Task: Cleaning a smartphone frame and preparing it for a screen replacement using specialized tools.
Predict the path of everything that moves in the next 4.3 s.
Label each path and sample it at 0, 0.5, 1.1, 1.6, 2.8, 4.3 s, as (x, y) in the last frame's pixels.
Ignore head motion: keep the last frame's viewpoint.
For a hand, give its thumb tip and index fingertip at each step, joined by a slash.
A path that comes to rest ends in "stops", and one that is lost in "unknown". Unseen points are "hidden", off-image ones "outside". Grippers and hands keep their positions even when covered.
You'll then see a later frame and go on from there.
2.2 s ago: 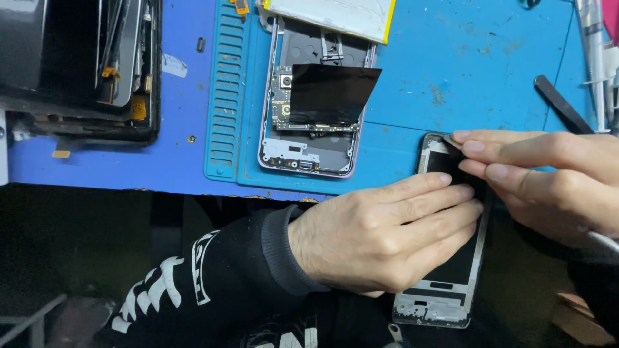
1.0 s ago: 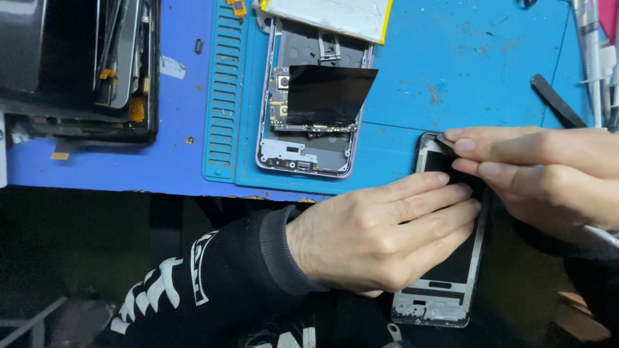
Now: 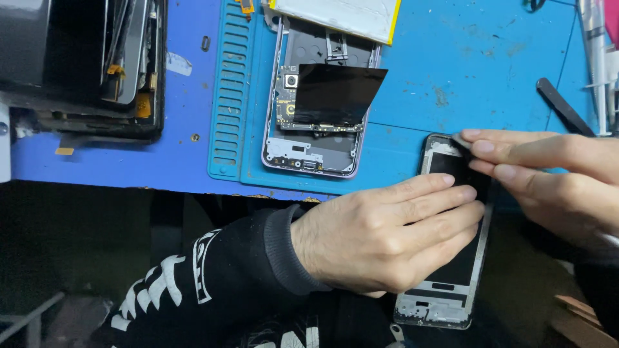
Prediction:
metal spatula pry tool: (546, 200) (470, 148) (478, 150) (472, 148) (465, 151) (486, 123)
right hand: (497, 168)/(502, 164) (497, 171)/(520, 170) (505, 170)/(526, 172) (491, 169)/(524, 167) (505, 178)/(495, 172) (477, 137)/(468, 110)

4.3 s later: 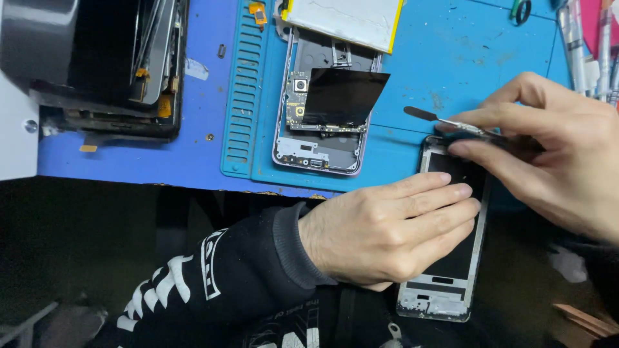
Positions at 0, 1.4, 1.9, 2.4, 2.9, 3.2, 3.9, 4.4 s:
metal spatula pry tool: (479, 132) hidden (521, 143) (513, 154) (504, 159) (510, 158) (587, 71) (497, 131)

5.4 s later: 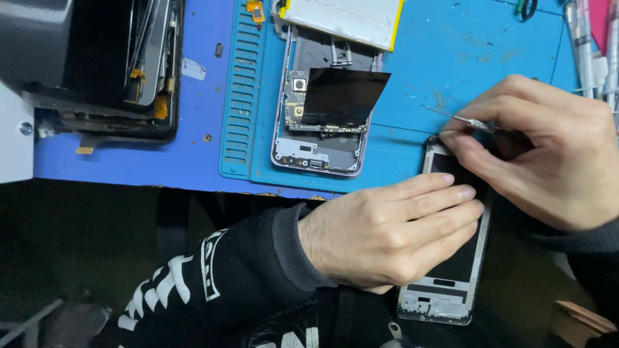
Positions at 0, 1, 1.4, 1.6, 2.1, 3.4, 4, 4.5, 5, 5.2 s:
metal spatula pry tool: (486, 127) (476, 135) (436, 151) (435, 159) (513, 143) (459, 163) (528, 162) (561, 148) (596, 133) (589, 141)
left hand: (432, 254)/(467, 219) (433, 252)/(466, 218) (431, 256)/(464, 217) (430, 255)/(464, 217) (437, 247)/(467, 218) (434, 256)/(468, 214) (440, 245)/(469, 217) stops
right hand: (456, 136)/(454, 121) (454, 142)/(448, 124) (455, 141)/(448, 127) (453, 145)/(446, 128) (492, 130)/(499, 119) (471, 156)/(461, 126) (504, 162)/(511, 135) unknown

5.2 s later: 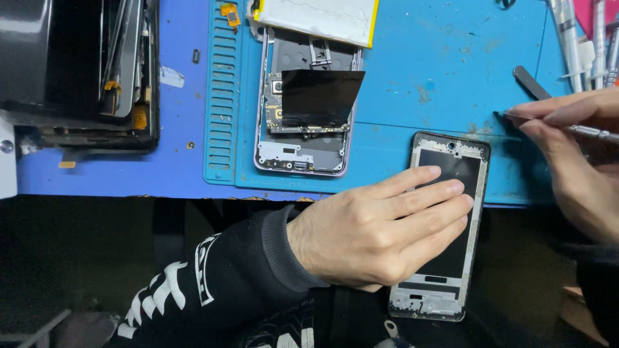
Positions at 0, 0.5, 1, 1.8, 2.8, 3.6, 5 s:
smartphone frame with black centre: (439, 227) (433, 228) (435, 230) (431, 230) (433, 229) (430, 231) (457, 235)
metal spatula pry tool: (585, 130) (522, 210) (520, 212) (518, 197) (556, 131) (416, 168) (611, 129)
left hand: (428, 242)/(461, 214) (423, 249)/(454, 216) (424, 250)/(456, 216) (421, 249)/(451, 215) (419, 250)/(450, 216) (423, 251)/(451, 215) (443, 248)/(481, 220)
right hand: (529, 118)/(529, 124) (463, 167)/(463, 162) (470, 174)/(460, 162) (476, 182)/(460, 162) (511, 119)/(483, 97) (463, 158)/(428, 126) (602, 151)/(602, 135)

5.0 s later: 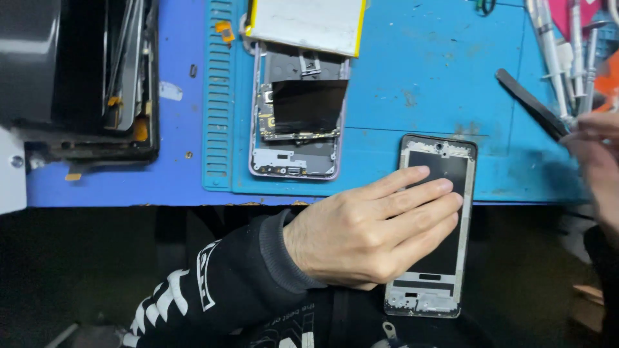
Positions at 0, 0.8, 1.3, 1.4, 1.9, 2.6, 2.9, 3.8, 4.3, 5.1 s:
smartphone frame with black centre: (431, 226) (468, 226) (457, 162) (466, 153) (492, 157) (465, 164) (473, 182) (470, 196) (470, 198) (464, 202)
metal spatula pry tool: (580, 124) (597, 139) (615, 156) (615, 156) (615, 156) hidden hidden hidden hidden hidden
black curved tweezers: (533, 104) (533, 104) (533, 104) (533, 104) (533, 104) (549, 90) (574, 111) (578, 182) (564, 192) (562, 183)
left hand: (419, 239)/(451, 210) (447, 242)/(481, 170) (464, 206)/(498, 178) (460, 197)/(495, 169) (478, 192)/(510, 173) (455, 199)/(482, 178) (446, 223)/(496, 164) (464, 241)/(472, 187) (474, 238)/(468, 189) (474, 240)/(465, 195)
right hand: (575, 145)/(573, 130) (515, 219)/(509, 185) (502, 200)/(498, 178) (508, 200)/(537, 165) (570, 183)/(569, 139) (550, 110)/(564, 88) (560, 117)/(579, 100) (534, 169)/(561, 162) (518, 176)/(527, 177) (518, 169)/(540, 165)

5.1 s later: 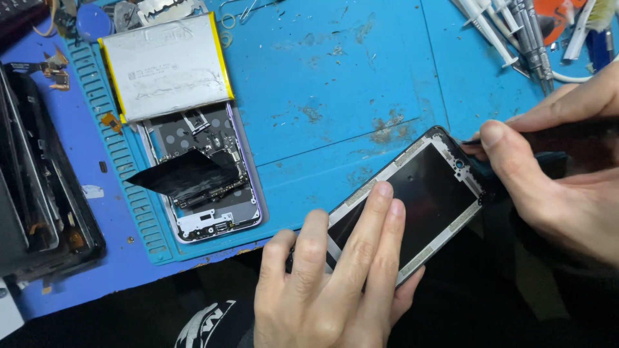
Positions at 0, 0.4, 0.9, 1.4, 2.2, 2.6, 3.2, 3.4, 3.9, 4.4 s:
black curved tweezers: (556, 138) (556, 137) (565, 139) (571, 134) (551, 142) (561, 152) (557, 160) (557, 164) (557, 147) (574, 112)
left hand: (418, 259)/(392, 206) (416, 263)/(390, 205) (416, 264)/(389, 204) (415, 272)/(389, 208) (386, 270)/(379, 201) (391, 268)/(378, 199) (389, 267)/(380, 199) stops
right hand: (494, 130)/(524, 116) (486, 129)/(518, 110) (494, 126)/(531, 113) (489, 128)/(534, 123) (496, 140)/(523, 119) (495, 140)/(528, 124) (492, 141)/(482, 136) (498, 142)/(483, 140) (493, 123)/(493, 131) (576, 120)/(518, 95)

